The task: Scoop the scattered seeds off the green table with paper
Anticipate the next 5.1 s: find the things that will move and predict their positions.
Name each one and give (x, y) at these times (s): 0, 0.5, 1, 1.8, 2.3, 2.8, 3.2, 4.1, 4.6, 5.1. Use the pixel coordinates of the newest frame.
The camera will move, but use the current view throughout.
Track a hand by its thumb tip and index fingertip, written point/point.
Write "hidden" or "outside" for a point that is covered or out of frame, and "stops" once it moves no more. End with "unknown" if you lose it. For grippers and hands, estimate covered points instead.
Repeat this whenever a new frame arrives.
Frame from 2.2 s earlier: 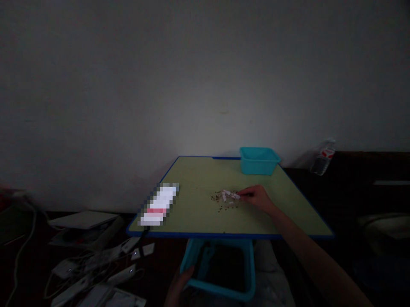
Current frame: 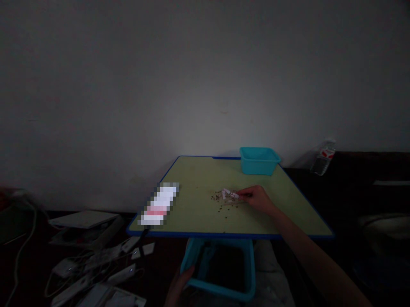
small translucent paper packet: (231, 196) (228, 198) (228, 198) (225, 204) (254, 199) (239, 203) (231, 215) (231, 208) (222, 222) (224, 216)
left hand: (195, 262)/(194, 253) (190, 256)/(194, 256) (193, 261)/(196, 253) (194, 261)/(196, 253) (191, 264)/(189, 260) (190, 264)/(191, 258) (193, 260)/(190, 259) (190, 260)/(189, 259) stops
right hand: (241, 197)/(235, 194) (239, 199)/(234, 196) (238, 200)/(233, 196) (236, 203)/(229, 199) (264, 204)/(260, 200) (251, 211)/(245, 206) (244, 220)/(238, 215) (242, 216)/(237, 211) (235, 224)/(228, 220) (239, 220)/(233, 216)

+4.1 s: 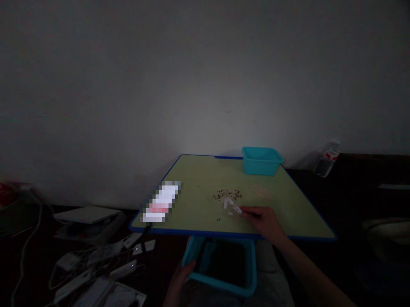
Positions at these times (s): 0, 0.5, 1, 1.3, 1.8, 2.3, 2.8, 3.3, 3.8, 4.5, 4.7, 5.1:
small translucent paper packet: (233, 207) (223, 221) (226, 215) (243, 182) (244, 182) (248, 193) (237, 195) (238, 193) (241, 192) stops
right hand: (244, 215)/(239, 210) (237, 223)/(230, 219) (240, 220)/(234, 215) (252, 191)/(248, 182) (251, 189)/(247, 184) (259, 196)/(253, 193) (248, 196)/(241, 193) (250, 197)/(243, 193) (252, 196)/(245, 193) (254, 198)/(248, 194) stops

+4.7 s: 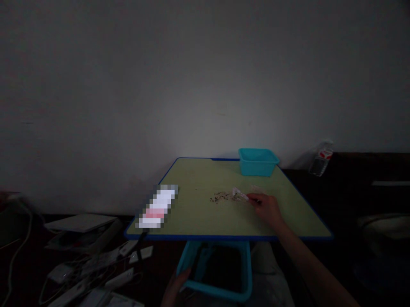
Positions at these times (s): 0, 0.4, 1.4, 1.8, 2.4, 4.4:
small translucent paper packet: (240, 195) (241, 194) (244, 194) (244, 195) (238, 196) (230, 198)
right hand: (252, 200)/(245, 196) (253, 198)/(247, 196) (256, 198)/(250, 195) (256, 198)/(250, 195) (251, 198)/(244, 194) (242, 200)/(234, 196)

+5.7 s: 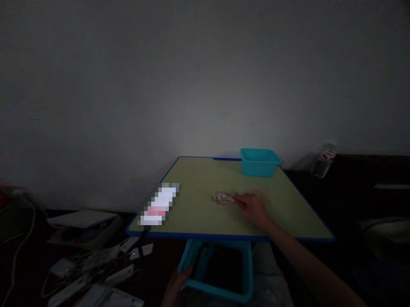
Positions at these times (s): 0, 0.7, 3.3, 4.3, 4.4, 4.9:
right hand: (238, 202)/(232, 198) (235, 199)/(228, 196) (229, 199)/(222, 195) (234, 197)/(227, 196) stops

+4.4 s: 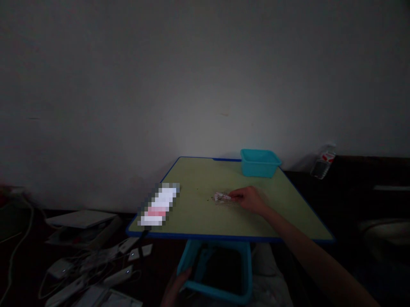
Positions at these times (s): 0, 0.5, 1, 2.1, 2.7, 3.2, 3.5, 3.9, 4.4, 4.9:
small translucent paper packet: (222, 198) (225, 198) (224, 198) (240, 197) (228, 199) (215, 201) (217, 203) (217, 203) (217, 204) (218, 207)
left hand: (187, 265)/(187, 266) (189, 265)/(190, 260) (190, 265)/(189, 262) (190, 266)/(190, 258) (191, 266)/(191, 262) (189, 265)/(189, 257) (189, 266)/(190, 263) (188, 266)/(187, 267) stops
right hand: (235, 198)/(228, 196) (236, 198)/(229, 196) (236, 198)/(229, 196) (251, 198)/(245, 196) (239, 201)/(232, 197) (227, 202)/(220, 199) (229, 203)/(222, 201) (229, 203)/(222, 201) (229, 203)/(222, 201) (230, 205)/(224, 204)

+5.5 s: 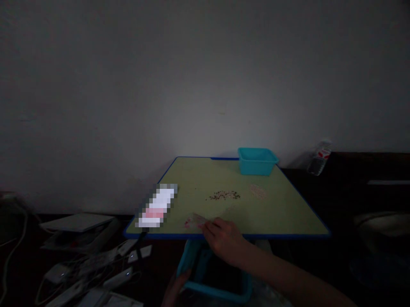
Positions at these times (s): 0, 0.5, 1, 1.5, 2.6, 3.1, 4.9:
small translucent paper packet: (195, 222) (234, 207) (254, 194) (256, 187) (230, 188) (230, 191) (239, 190)
right hand: (210, 237)/(203, 228) (249, 224)/(239, 214) (262, 210)/(253, 204) (264, 193)/(259, 190) (241, 192)/(236, 189) (241, 194)/(235, 191) (248, 193)/(243, 190)

